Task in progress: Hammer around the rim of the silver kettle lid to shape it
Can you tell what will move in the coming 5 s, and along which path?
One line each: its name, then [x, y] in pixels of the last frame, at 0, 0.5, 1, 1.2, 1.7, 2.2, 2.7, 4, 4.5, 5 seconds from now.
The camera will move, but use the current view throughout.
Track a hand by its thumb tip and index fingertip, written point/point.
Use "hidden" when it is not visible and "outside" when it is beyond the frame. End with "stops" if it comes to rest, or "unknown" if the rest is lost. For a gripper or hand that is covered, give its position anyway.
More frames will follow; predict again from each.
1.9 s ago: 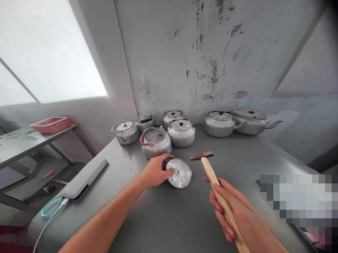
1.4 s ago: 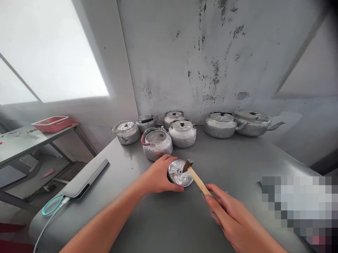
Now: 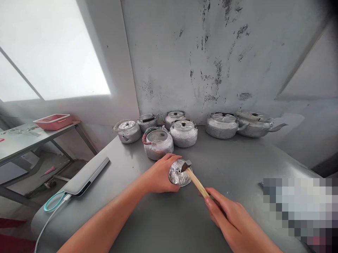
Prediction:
wooden-handled hammer: [203, 191] [204, 194] [206, 189] [205, 195] [204, 196] [205, 198] [203, 196] [206, 193] stops
left hand: [179, 188]/[185, 158] [179, 187]/[184, 159] [179, 186]/[185, 159] [179, 186]/[184, 158] [180, 187]/[185, 159] [179, 167]/[179, 157] [183, 161]/[183, 161] [179, 161]/[178, 164] stops
right hand: [203, 197]/[208, 216] [208, 198]/[206, 216] [208, 191]/[200, 205] [209, 192]/[199, 203] [208, 196]/[199, 205] [205, 198]/[204, 212] [202, 197]/[196, 201] [204, 194]/[197, 203] [205, 194]/[197, 199] [206, 195]/[200, 204]

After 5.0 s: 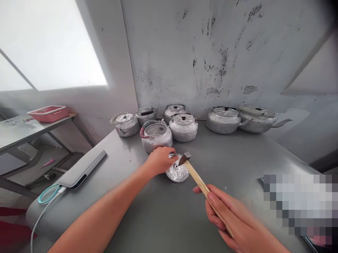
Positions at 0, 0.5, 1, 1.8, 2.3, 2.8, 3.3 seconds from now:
wooden-handled hammer: [204, 188] [204, 186] [212, 182] [202, 189] [200, 190] [202, 189] [200, 191]
left hand: [177, 156]/[176, 159] [178, 159]/[175, 159] [178, 160]/[173, 162] [174, 157]/[169, 161] [174, 159]/[166, 162] stops
right hand: [205, 191]/[197, 199] [204, 192]/[203, 211] [211, 189]/[214, 206] [206, 200]/[196, 197] [208, 199]/[197, 199] [207, 200]/[197, 199] [205, 202]/[193, 193]

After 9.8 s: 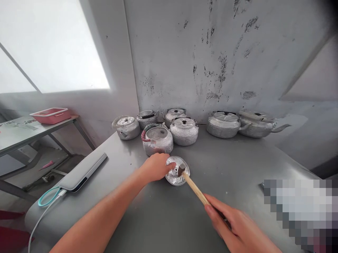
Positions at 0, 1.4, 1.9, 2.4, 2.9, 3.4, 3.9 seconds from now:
wooden-handled hammer: [202, 197] hidden [203, 199] [204, 197] [205, 194] [204, 199] [207, 186]
left hand: [175, 164]/[167, 167] [174, 160]/[168, 164] [174, 160]/[168, 164] [174, 160]/[168, 164] [174, 161]/[168, 164] [173, 160]/[167, 164] [175, 163]/[170, 159]

